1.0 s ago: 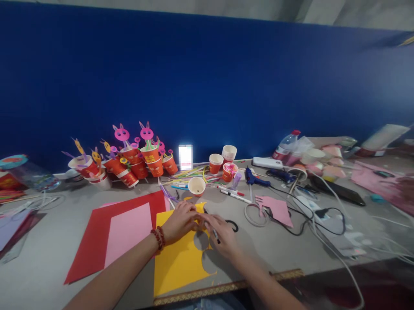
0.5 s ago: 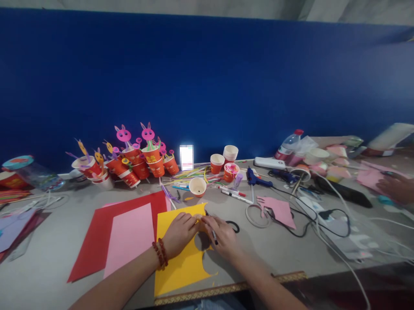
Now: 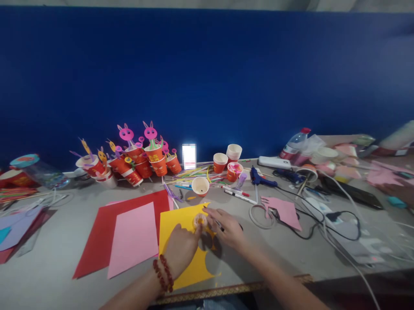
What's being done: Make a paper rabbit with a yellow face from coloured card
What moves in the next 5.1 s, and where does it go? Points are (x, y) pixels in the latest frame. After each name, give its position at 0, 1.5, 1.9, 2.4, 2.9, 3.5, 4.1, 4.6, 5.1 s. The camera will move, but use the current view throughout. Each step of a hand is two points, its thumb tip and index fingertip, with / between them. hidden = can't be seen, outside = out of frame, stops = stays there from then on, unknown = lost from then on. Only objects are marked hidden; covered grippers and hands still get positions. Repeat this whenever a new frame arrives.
small tape roll: (201, 221) (200, 223) (200, 223) (201, 222) (201, 221) (200, 221) (201, 219) (178, 201) (189, 200)
black pen: (217, 225) (179, 205) (183, 205) (189, 203) (197, 203) (211, 208) (227, 213) (231, 209) (237, 210)
left hand: (191, 237)/(201, 224) (188, 246)/(200, 225) (193, 247)/(200, 224) (196, 248)/(200, 222) (196, 248)/(200, 221) (195, 247)/(200, 223) (200, 224)/(200, 223) (176, 205)/(175, 205) (186, 203)/(189, 202)
right hand: (210, 218)/(203, 212) (183, 214)/(184, 216) (184, 209)/(187, 212) (188, 205)/(189, 209) (196, 203)/(197, 210) unknown

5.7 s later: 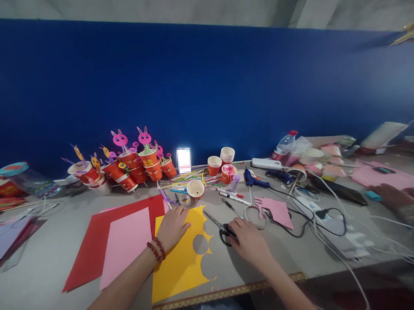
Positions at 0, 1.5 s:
yellow card sheet: (179, 253) (203, 245)
black-handled scissors: (222, 229) (243, 249)
left hand: (189, 222)/(191, 214) (179, 208)/(180, 203)

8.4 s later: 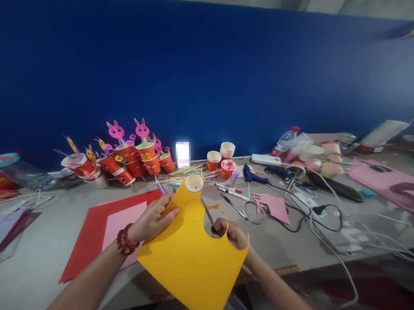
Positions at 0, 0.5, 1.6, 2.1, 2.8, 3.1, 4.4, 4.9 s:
yellow card sheet: (192, 251) (191, 250) (187, 249) (184, 250) (182, 251) (182, 251) (184, 234) (175, 242)
black-handled scissors: (213, 226) (215, 226) (219, 227) (219, 229) (219, 229) (219, 229) (224, 229) (222, 230)
left hand: (177, 209)/(180, 202) (179, 206)/(183, 201) (184, 204)/(190, 197) (184, 205)/(190, 198) (184, 207)/(193, 197) (186, 208)/(193, 200) (171, 221)/(175, 216) (164, 222)/(167, 215)
right hand: (210, 236)/(222, 236) (211, 234)/(224, 234) (215, 234)/(226, 235) (219, 239)/(227, 237) (217, 238)/(228, 238) (214, 237)/(228, 237) (219, 233)/(229, 240) (222, 237)/(229, 244)

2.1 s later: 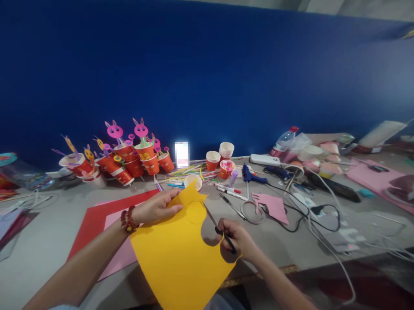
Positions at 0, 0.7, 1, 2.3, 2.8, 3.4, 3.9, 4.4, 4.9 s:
yellow card sheet: (182, 251) (180, 251) (180, 251) (182, 235) (174, 242) (169, 240) (165, 237) (163, 234) (159, 214)
left hand: (183, 205)/(189, 198) (183, 207)/(191, 197) (184, 208)/(192, 200) (170, 221)/(174, 216) (163, 223)/(166, 216) (160, 220)/(163, 214) (157, 217)/(163, 211) (158, 214)/(163, 205) (146, 190)/(159, 194)

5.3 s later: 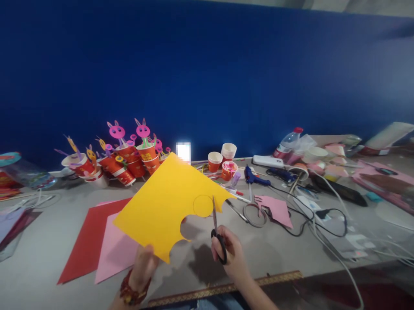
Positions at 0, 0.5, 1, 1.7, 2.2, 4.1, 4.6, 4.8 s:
yellow card sheet: (164, 205) (165, 200) (164, 198) (165, 194) (165, 192) hidden hidden hidden
black-handled scissors: (217, 232) (217, 234) (217, 235) (217, 235) (217, 236) (207, 244) stops
left hand: (170, 226)/(179, 225) (165, 225)/(172, 226) (160, 221)/(170, 224) (161, 217)/(167, 225) (157, 214)/(164, 218) unknown
right hand: (212, 235)/(220, 246) (215, 242)/(221, 246) (214, 242)/(220, 247) (214, 242)/(220, 247) (215, 242)/(223, 248) (208, 255)/(211, 261) stops

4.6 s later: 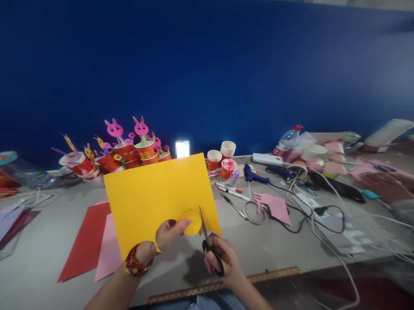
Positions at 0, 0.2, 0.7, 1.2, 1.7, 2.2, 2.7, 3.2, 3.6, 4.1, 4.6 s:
yellow card sheet: hidden hidden (168, 191) (166, 190) (173, 189) (174, 192) (173, 192) (174, 192) (177, 191) (180, 189) (182, 188)

